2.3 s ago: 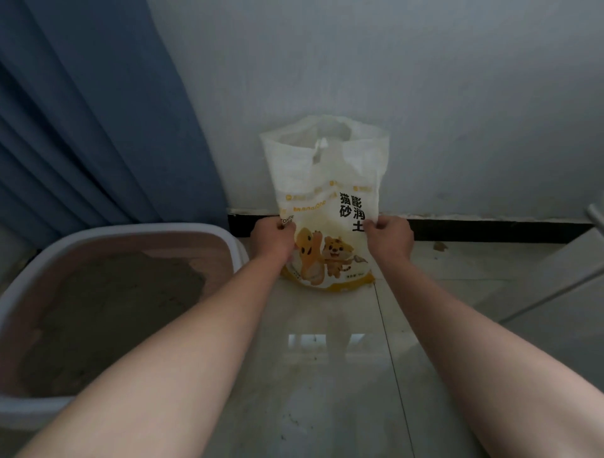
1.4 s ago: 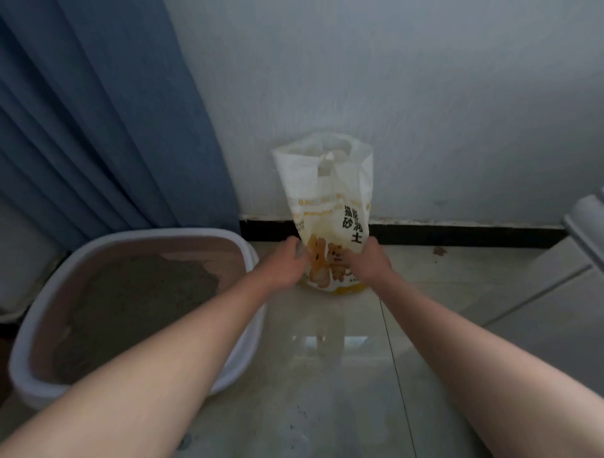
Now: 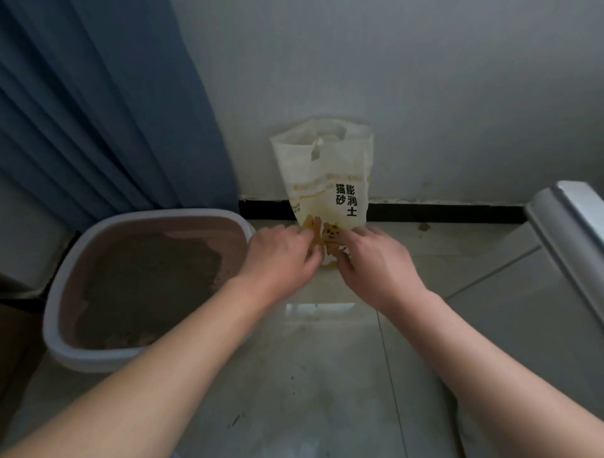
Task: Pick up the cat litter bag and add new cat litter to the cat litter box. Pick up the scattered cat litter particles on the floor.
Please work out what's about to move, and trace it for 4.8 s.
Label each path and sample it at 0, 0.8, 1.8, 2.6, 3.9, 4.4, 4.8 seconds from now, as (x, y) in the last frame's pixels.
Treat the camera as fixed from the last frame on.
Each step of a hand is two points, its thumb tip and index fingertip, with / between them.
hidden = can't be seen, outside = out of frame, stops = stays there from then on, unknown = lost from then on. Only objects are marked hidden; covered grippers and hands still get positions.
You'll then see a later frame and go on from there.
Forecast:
left hand: (317, 244)/(303, 247) (211, 369)/(191, 373) (205, 405)/(189, 402) (244, 353)/(266, 354) (248, 350)/(271, 346) (262, 350)/(285, 348) (245, 351)/(264, 347)
right hand: (339, 251)/(338, 243) (261, 336)/(259, 325) (246, 361)/(245, 348) (306, 365)/(302, 353) (305, 362)/(305, 368) (259, 382)/(257, 379) (301, 372)/(299, 366)

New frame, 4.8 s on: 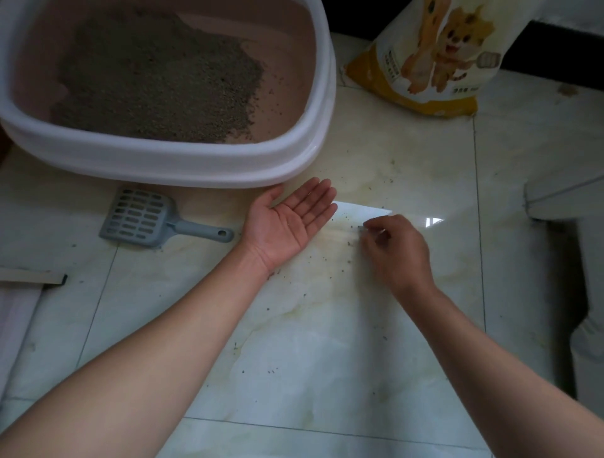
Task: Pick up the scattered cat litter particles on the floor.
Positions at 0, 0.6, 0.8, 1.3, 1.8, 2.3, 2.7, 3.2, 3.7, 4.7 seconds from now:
handful of gray cat litter particles: (281, 223) (284, 222) (282, 223) (284, 227) (276, 219) (277, 233) (257, 231) (272, 232) (300, 249) (296, 244)
left hand: (293, 188)/(323, 186) (293, 188)/(325, 187) (290, 188)/(323, 187) (297, 198)/(325, 193) (285, 189)/(314, 184) (282, 205)/(307, 207) (269, 202)/(296, 198) (283, 205)/(311, 201) (309, 222)/(336, 220) (305, 214)/(336, 212)
right hand: (365, 235)/(364, 228) (363, 226)/(359, 230) (361, 219)/(358, 225) (358, 219)/(355, 216) (358, 226)/(354, 229) (293, 208)/(288, 215) (357, 258)/(359, 246) (351, 266)/(348, 266) (354, 225)/(344, 223) (312, 234)/(307, 237)

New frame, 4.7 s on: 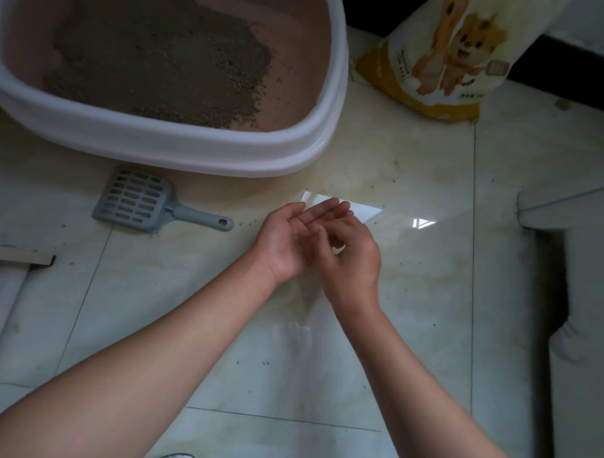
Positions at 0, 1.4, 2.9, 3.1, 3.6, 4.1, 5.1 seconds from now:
handful of gray cat litter particles: (298, 238) (286, 225) (294, 220) (290, 220) (290, 217) (289, 218) (279, 214)
left hand: (309, 208)/(340, 208) (293, 192)/(324, 191) (304, 186)/(335, 187) (302, 187)/(333, 187) (303, 186)/(333, 184) (299, 185)/(328, 184) (289, 183)/(318, 180)
right hand: (317, 229)/(311, 232) (395, 211)/(389, 212) (406, 182)/(407, 177) (403, 179)/(401, 176) (400, 177)/(393, 179) (382, 187)/(374, 190) (376, 183)/(369, 184)

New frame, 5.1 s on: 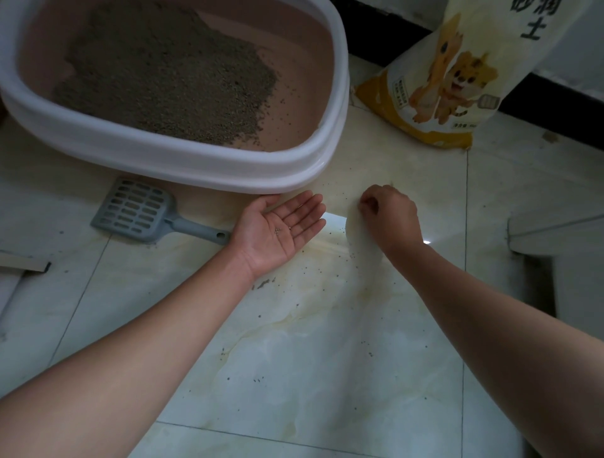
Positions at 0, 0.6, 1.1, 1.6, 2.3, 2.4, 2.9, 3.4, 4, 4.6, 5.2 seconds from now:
handful of gray cat litter particles: (277, 230) (276, 233) (297, 251) (287, 256) (295, 262) (292, 258) (290, 253) (279, 243) (282, 243) (305, 238) (337, 204)
left hand: (288, 200)/(316, 199) (285, 201)/(313, 201) (311, 219)/(339, 220) (305, 227)/(333, 228) (312, 235)/(341, 236) (309, 229)/(338, 230) (306, 223)/(334, 223) (293, 213)/(320, 210) (295, 214)/(321, 212) (321, 206)/(352, 205) (343, 170)/(379, 163)
right hand: (372, 204)/(365, 204) (358, 196)/(360, 201) (328, 244)/(321, 237) (359, 270)/(357, 266) (371, 293)/(373, 297) (369, 291)/(373, 293) (373, 269)/(369, 273) (368, 260)/(371, 265) (353, 251)/(349, 249) (312, 235)/(317, 244) (349, 205)/(358, 211)

